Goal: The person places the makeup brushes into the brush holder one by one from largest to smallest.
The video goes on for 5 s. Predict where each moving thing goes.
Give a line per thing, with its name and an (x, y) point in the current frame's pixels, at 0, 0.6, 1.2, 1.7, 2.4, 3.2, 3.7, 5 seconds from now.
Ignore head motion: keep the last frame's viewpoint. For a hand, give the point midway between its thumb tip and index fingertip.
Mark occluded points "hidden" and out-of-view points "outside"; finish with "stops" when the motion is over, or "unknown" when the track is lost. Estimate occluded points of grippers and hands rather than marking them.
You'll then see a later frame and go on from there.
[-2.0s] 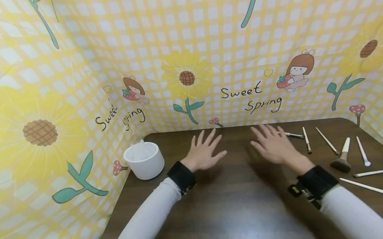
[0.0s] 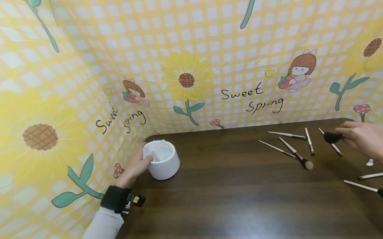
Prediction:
white round brush holder: (162, 160) (201, 157) (235, 162) (245, 166) (245, 167) stops
large fluffy powder brush: (335, 138) (334, 114) (287, 113) (255, 117) (240, 137) (230, 140) stops
medium angled contour brush: (297, 154) (297, 154) (297, 154) (297, 154) (297, 154) (297, 154) (305, 158) (289, 124)
left hand: (144, 148) (184, 143) (219, 145) (230, 147) (230, 145) (231, 146) stops
right hand: (328, 135) (324, 117) (280, 111) (247, 117) (234, 140) (284, 145) (295, 156) (281, 125)

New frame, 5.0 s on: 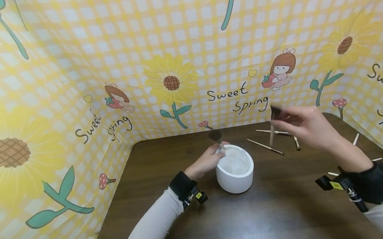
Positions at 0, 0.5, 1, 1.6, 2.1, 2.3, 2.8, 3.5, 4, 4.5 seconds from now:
medium angled contour brush: (274, 122) (243, 119) (231, 136) (230, 137) (228, 139) stops
flat dark-bristled brush: (274, 132) (274, 132) (274, 132) (274, 132) (274, 132) (269, 130) (280, 145) (282, 124) (251, 123) (236, 141)
right hand: (266, 124) (238, 118) (225, 138) (229, 137) (264, 127) (269, 130) (274, 138) (272, 120) (244, 120) (230, 142)

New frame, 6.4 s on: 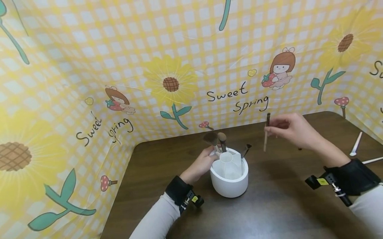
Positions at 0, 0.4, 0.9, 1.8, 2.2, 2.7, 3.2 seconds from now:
thin dark-tipped brush: (266, 131) (246, 135) (229, 144) stops
small eyeshadow brush: (291, 134) (291, 134) (291, 134) (295, 135) (279, 154) (268, 160) hidden
right hand: (259, 131) (241, 132) (236, 143) (288, 139) (273, 152) (264, 159) unknown

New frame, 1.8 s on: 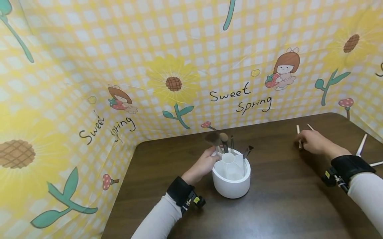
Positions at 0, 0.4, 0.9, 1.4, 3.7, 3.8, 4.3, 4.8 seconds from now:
small eyeshadow brush: (299, 137) (283, 156) (271, 161) hidden (233, 144) stops
slim brown-tipped brush: (311, 128) (311, 128) (311, 128) (311, 128) (310, 144) (306, 147) (283, 161) (271, 136)
right hand: (291, 141) (275, 153) (266, 160) unknown

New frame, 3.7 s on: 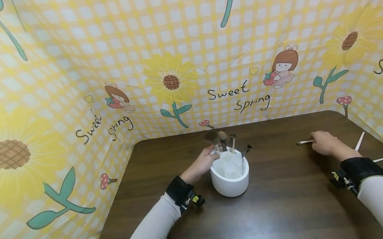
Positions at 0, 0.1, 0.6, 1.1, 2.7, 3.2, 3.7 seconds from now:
slim brown-tipped brush: (308, 142) (304, 146) (281, 160) (267, 134) hidden hidden hidden
slim small-tipped detail brush: (373, 183) (373, 183) (373, 183) hidden hidden (328, 188) (295, 186)
right hand: (305, 142) (300, 145) (276, 159) (260, 134) unknown

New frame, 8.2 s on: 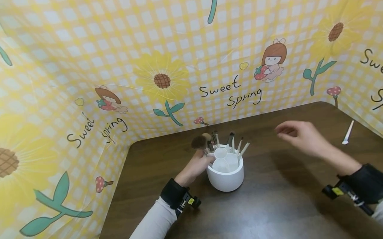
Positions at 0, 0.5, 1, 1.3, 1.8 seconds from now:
small white-bristled brush: (348, 133) (347, 137) (326, 144) (308, 140) hidden
right hand: (271, 134) (338, 132) (324, 144) (304, 143) unknown

